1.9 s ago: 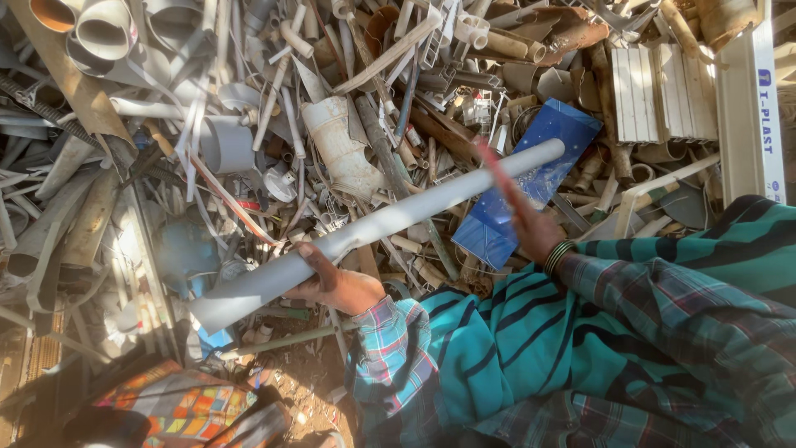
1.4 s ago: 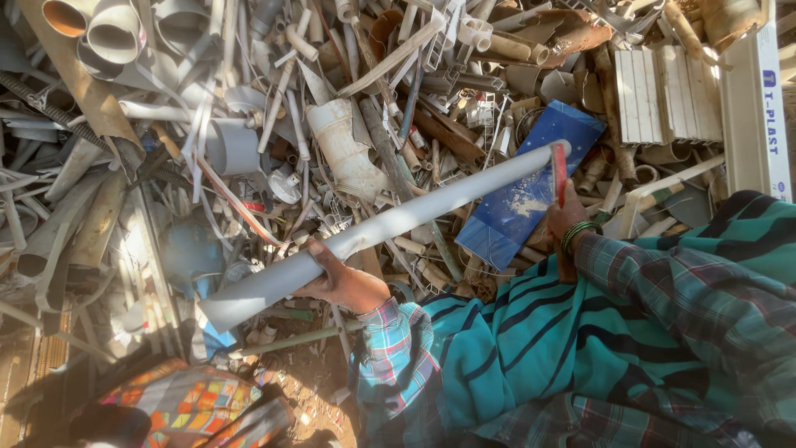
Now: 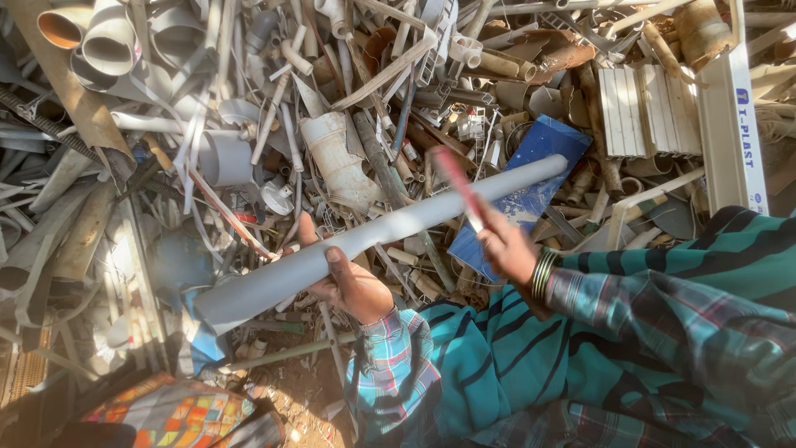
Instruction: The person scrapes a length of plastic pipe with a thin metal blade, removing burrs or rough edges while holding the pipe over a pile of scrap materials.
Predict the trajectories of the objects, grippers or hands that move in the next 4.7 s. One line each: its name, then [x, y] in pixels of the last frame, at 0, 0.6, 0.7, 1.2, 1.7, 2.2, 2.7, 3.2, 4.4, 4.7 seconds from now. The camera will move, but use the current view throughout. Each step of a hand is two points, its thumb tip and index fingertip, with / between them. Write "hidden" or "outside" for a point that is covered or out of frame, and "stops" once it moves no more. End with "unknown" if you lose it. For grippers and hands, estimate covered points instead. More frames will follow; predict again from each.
long grey plastic pipe: [383, 231] [383, 233] [385, 230] [385, 230] [383, 232] [396, 236] [400, 234] [402, 230] [391, 239] [364, 258]
thin red metal blade: [485, 230] [541, 214] [544, 217] [491, 221] [455, 227] [493, 242] [469, 272] [464, 280] [476, 244] [531, 232]
left hand: [329, 251]/[287, 246] [329, 253]/[290, 248] [328, 251]/[290, 246] [325, 247]/[285, 257] [335, 251]/[297, 245] [369, 255]/[330, 220] [376, 263]/[342, 229] [370, 259]/[333, 226] [317, 252]/[286, 259] [282, 279]/[261, 268]
right hand: [496, 216]/[494, 181] [532, 211]/[541, 177] [529, 211]/[535, 184] [502, 231]/[499, 194] [473, 246]/[469, 215] [478, 226]/[476, 193] [462, 276]/[440, 232] [462, 286]/[441, 242] [490, 247]/[485, 215] [523, 229]/[527, 204]

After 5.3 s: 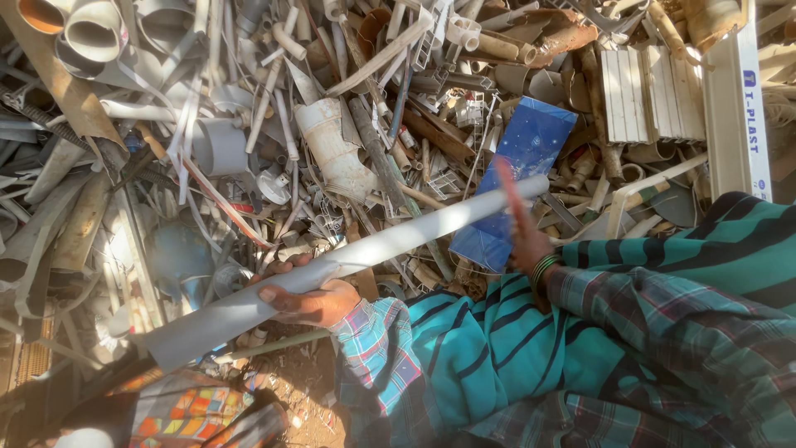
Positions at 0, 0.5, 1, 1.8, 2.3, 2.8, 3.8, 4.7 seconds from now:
long grey plastic pipe: [353, 258] [356, 255] [353, 249] [353, 247] [351, 241] [356, 239] [350, 245] [346, 243]
thin red metal blade: [522, 227] [535, 233] [490, 229] [502, 223] [488, 223] [531, 222] [504, 215] [552, 208]
left hand: [260, 289]/[256, 268] [269, 280]/[257, 268] [288, 266]/[267, 260] [298, 258]/[265, 260] [296, 260]/[261, 258] [297, 262]/[260, 261] [301, 256]/[277, 266] [311, 245]/[278, 259]
right hand: [519, 220]/[527, 190] [523, 221]/[539, 201] [492, 233]/[493, 198] [499, 231]/[502, 197] [492, 237]/[492, 199] [501, 224]/[504, 186] [503, 217]/[501, 204] [538, 202]/[541, 190]

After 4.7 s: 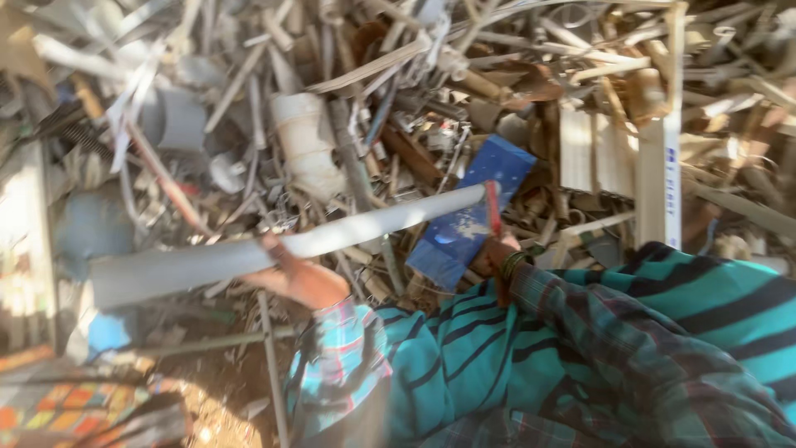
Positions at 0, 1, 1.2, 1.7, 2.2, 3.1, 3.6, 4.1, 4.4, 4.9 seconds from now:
long grey plastic pipe: [305, 245] [303, 252] [305, 245] [318, 246] [340, 230] [346, 241] [343, 241] [330, 230] [327, 243] [321, 241]
thin red metal blade: [498, 239] [438, 243] [470, 245] [452, 244] [393, 259] [438, 256] [439, 245] [490, 232] [483, 230] [509, 233]
left hand: [269, 242]/[228, 254] [278, 258]/[258, 236] [280, 257]/[257, 231] [282, 241]/[262, 239] [301, 233]/[279, 222] [348, 249]/[289, 201] [325, 250]/[288, 200] [285, 238]/[264, 224] [276, 245]/[269, 229] [284, 245]/[271, 235]
right hand: [486, 232]/[489, 221] [441, 253]/[441, 224] [456, 237]/[453, 222] [446, 240]/[448, 212] [401, 253]/[398, 216] [428, 252]/[425, 212] [435, 244]/[437, 211] [474, 221]/[481, 198] [477, 223]/[481, 198] [486, 224]/[499, 205]

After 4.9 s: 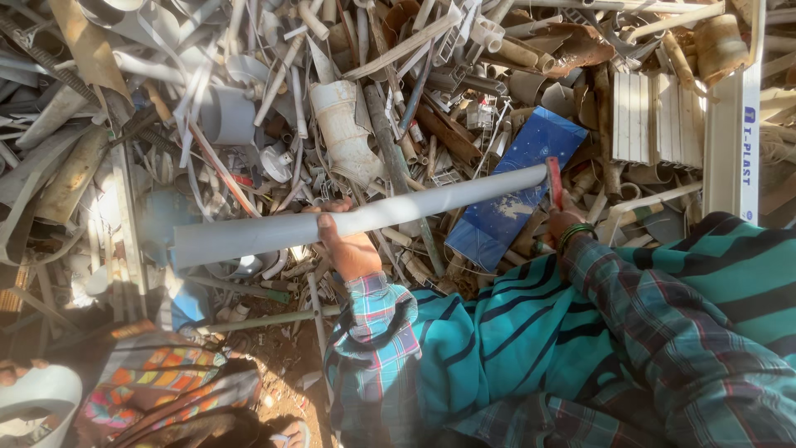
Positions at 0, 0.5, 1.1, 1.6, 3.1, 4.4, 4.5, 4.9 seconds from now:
long grey plastic pipe: [364, 218] [377, 216] [381, 216] [365, 217] [429, 250] [416, 253] stops
thin red metal blade: [560, 214] [478, 217] [550, 215] [503, 220] [509, 191] [509, 202] [539, 173] [565, 139]
left hand: [330, 221]/[318, 212] [325, 221]/[301, 226] [324, 224]/[305, 227] [326, 219]/[297, 219] [487, 217]/[464, 202] [481, 211]/[458, 203] stops
right hand: [534, 204]/[548, 185] [479, 232]/[480, 199] [528, 214]/[548, 191] [495, 225]/[502, 197] [535, 191]/[518, 157] [533, 203]/[520, 172] [537, 185]/[532, 155] [559, 153]/[559, 117]

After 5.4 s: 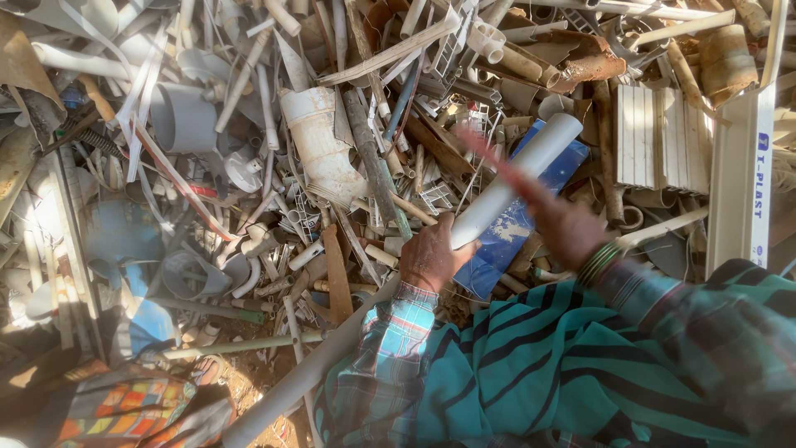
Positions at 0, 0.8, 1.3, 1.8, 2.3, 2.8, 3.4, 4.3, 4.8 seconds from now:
long grey plastic pipe: [410, 276] [422, 266] [420, 265] [417, 267] [418, 269] [427, 252] stops
thin red metal blade: [532, 192] [501, 221] [578, 149] [515, 208] [587, 139] [498, 220] [559, 155] [540, 158] [513, 203]
left hand: [481, 243]/[453, 223] [478, 237]/[453, 223] [477, 237]/[451, 227] [478, 238]/[453, 224] [479, 240]/[455, 223] [477, 229]/[457, 209] [468, 228]/[452, 198] [478, 227]/[447, 209] [481, 226]/[448, 203]
right hand: [537, 208]/[528, 170] [519, 220]/[501, 188] [563, 166]/[560, 131] [528, 206]/[523, 169] [572, 155]/[574, 117] [511, 231]/[490, 199] [559, 163]/[562, 125] [545, 173]/[544, 140] [522, 206]/[508, 171]

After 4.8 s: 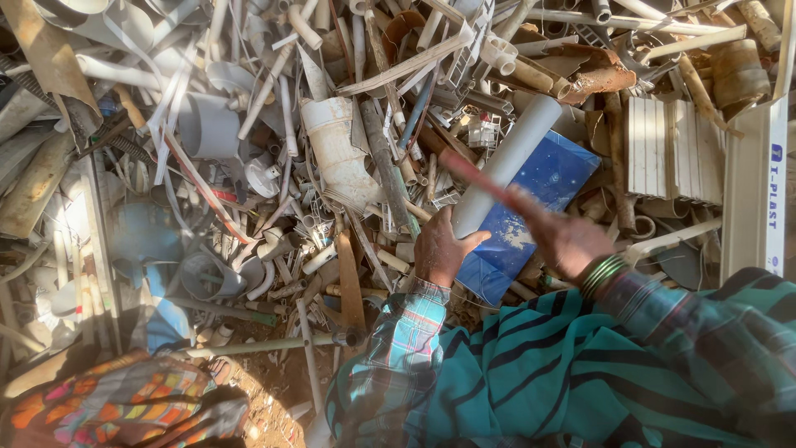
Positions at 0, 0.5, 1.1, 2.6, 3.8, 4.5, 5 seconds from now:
thin red metal blade: [522, 209] [557, 167] [512, 216] [540, 179] [551, 166] [518, 217] [563, 156]
left hand: [490, 233]/[458, 209] [489, 236]/[459, 212] [488, 229]/[462, 213] [451, 210]/[470, 222] [479, 252]/[472, 224] [473, 236]/[461, 212] [476, 234]/[465, 218]
right hand: [531, 213]/[518, 178] [558, 177]/[554, 138] [526, 210]/[512, 177] [547, 186]/[536, 155] [549, 184]/[541, 147] [523, 222]/[503, 190] [561, 177]/[555, 138]

